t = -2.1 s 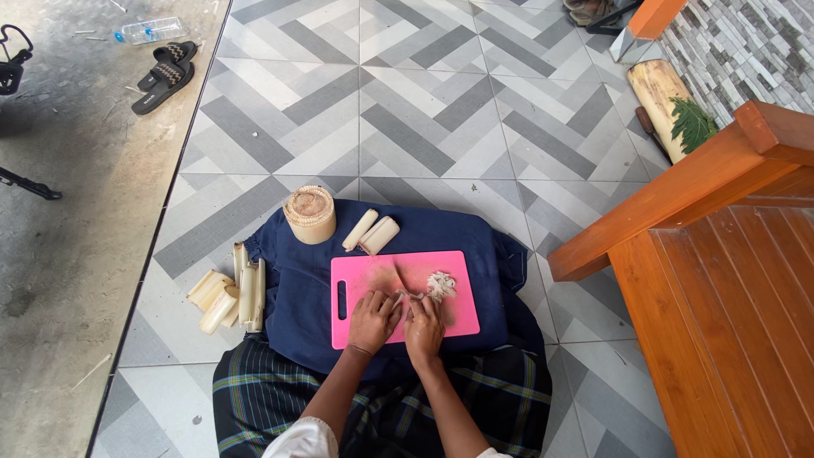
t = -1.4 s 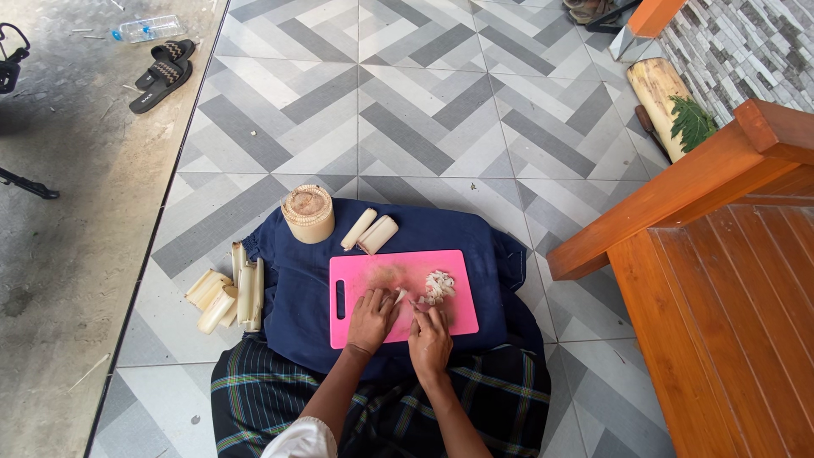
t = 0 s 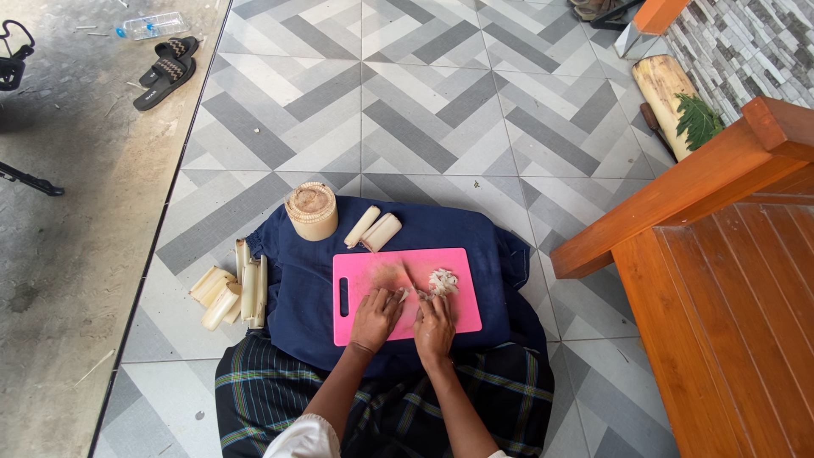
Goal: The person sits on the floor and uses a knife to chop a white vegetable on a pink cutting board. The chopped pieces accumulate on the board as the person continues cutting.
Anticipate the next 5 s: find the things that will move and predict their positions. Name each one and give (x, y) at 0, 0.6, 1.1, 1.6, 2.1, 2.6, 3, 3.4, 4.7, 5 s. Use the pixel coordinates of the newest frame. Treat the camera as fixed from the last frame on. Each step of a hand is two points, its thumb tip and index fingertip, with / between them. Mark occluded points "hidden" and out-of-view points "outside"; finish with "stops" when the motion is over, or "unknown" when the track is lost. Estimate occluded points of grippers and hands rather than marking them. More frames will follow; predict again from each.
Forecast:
small kitchen knife: (413, 281) (408, 297) (404, 291) (402, 284) (416, 282) (408, 294) (405, 289) (406, 282) (410, 296) (408, 295)
right hand: (423, 307)/(421, 296) (414, 317)/(413, 305) (416, 320)/(413, 308) (407, 318)/(410, 296) (422, 308)/(420, 295) (417, 320)/(416, 307) (418, 320)/(414, 306) (417, 308)/(415, 298) stops

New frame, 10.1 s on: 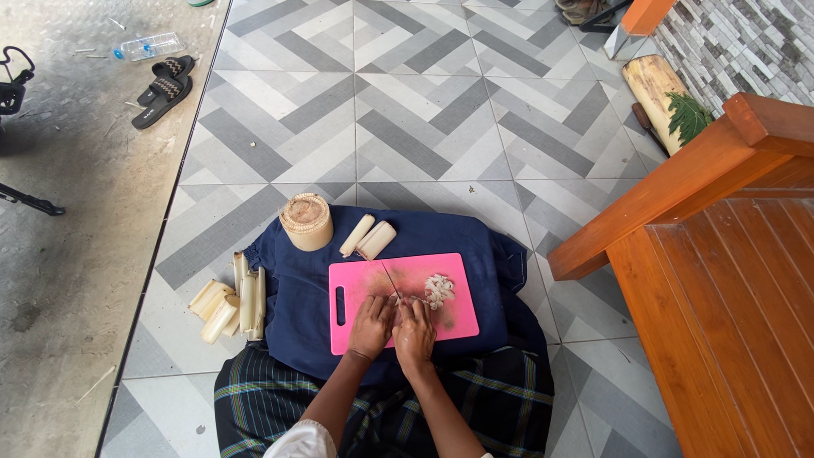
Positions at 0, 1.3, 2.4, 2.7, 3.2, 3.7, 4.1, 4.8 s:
small kitchen knife: (396, 289) (419, 288) (440, 280) (410, 301) (411, 309) (399, 300) (400, 301) (393, 289)
left hand: (393, 314)/(393, 298) (378, 312)/(385, 289) (391, 293)/(392, 269) (387, 302)/(388, 288) stops
right hand: (405, 320)/(403, 301) (429, 309)/(427, 297) (449, 302)/(452, 292) (420, 320)/(421, 313) (415, 323)/(415, 314) (410, 328)/(409, 314) (409, 320)/(409, 312) (405, 316)/(403, 304)

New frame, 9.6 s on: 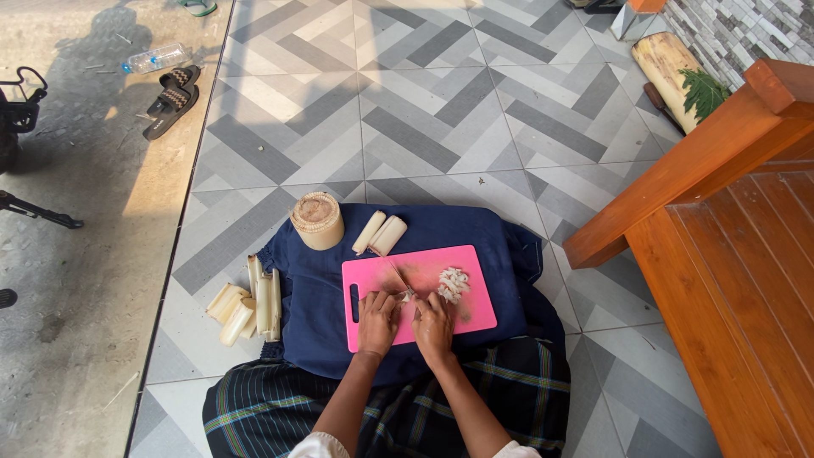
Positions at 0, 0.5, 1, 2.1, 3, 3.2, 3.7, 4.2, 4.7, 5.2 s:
small kitchen knife: (407, 284) (416, 300) (406, 296) (405, 283) (420, 300) (416, 304) (403, 294) (400, 289) (400, 281) (420, 287)

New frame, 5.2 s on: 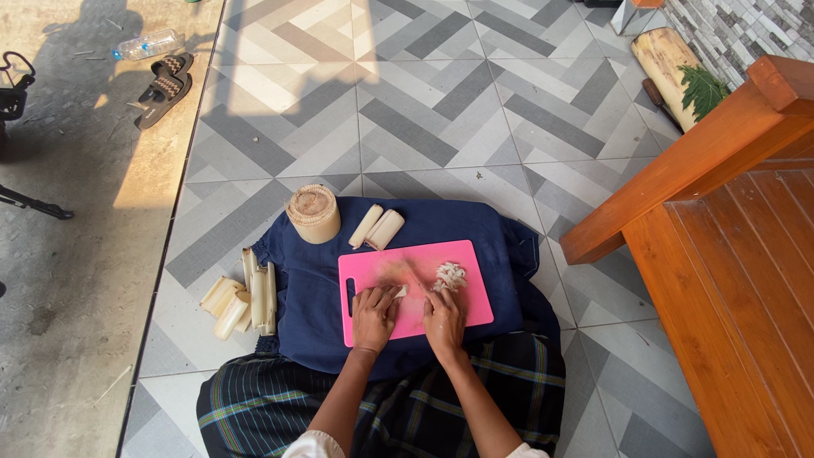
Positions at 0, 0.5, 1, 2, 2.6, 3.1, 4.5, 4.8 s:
small kitchen knife: (418, 281) (403, 285) (399, 280) (412, 289) (410, 288) (399, 277) (414, 295) (412, 296)
right hand: (427, 300)/(427, 291) (417, 306)/(415, 299) (414, 307)/(412, 296) (418, 308)/(417, 299) (418, 307)/(417, 305) (415, 304)/(413, 297) (420, 307)/(420, 305) (419, 306)/(417, 302)

